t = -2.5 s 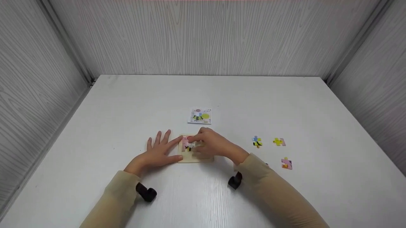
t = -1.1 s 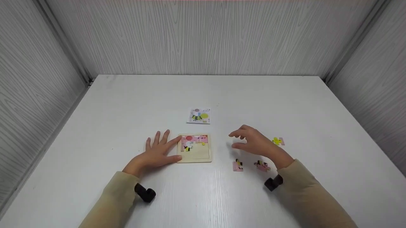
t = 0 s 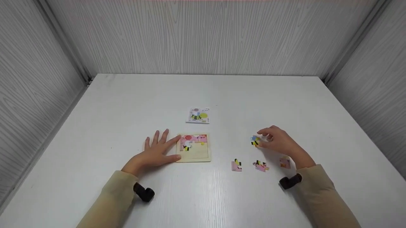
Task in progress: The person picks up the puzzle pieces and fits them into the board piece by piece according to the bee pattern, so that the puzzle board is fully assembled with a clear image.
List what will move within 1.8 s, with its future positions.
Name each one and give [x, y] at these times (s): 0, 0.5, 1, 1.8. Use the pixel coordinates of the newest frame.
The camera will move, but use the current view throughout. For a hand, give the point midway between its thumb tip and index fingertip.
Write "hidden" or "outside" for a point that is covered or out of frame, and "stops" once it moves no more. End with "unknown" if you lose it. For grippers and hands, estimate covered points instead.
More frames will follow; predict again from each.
blue, yellow and black striped puzzle piece: [255, 141] [255, 141] [254, 141] [238, 137]
right hand: [256, 136] [255, 139] [255, 138] [239, 135]

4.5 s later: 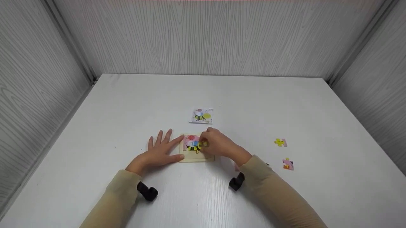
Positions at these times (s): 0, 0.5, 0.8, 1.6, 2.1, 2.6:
right hand: [197, 144] [196, 144] [195, 144] [195, 144] [199, 141] [221, 134]

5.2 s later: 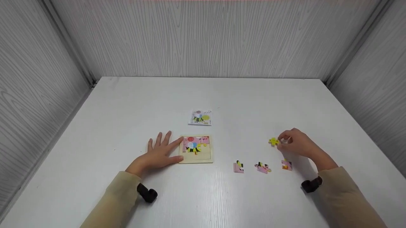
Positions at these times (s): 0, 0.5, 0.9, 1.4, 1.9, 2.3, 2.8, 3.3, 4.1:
yellow bee-face puzzle piece: [275, 142] [260, 139] [247, 137] [228, 138] [214, 144] [206, 147] [203, 147] stops
right hand: [275, 140] [261, 137] [247, 135] [229, 137] [214, 141] [207, 145] [204, 146] stops

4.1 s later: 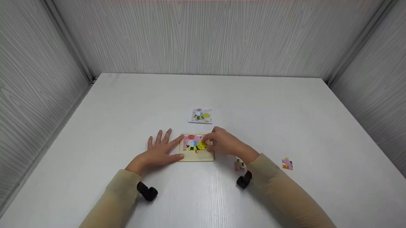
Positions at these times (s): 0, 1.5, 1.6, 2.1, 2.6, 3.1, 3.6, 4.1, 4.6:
right hand: [202, 144] [201, 145] [202, 147] [202, 148] [212, 144] [230, 150] [241, 164] [240, 166] [237, 165]

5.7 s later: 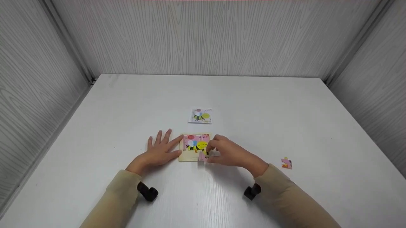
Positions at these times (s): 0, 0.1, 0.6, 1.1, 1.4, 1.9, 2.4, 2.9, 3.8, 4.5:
pink corner puzzle piece with bee stripes: [203, 155] [200, 155] [193, 154] [188, 153] stops
right hand: [204, 155] [202, 155] [194, 153] [188, 152] [188, 151] [186, 152] [186, 152] [186, 152] [185, 156] [188, 155]

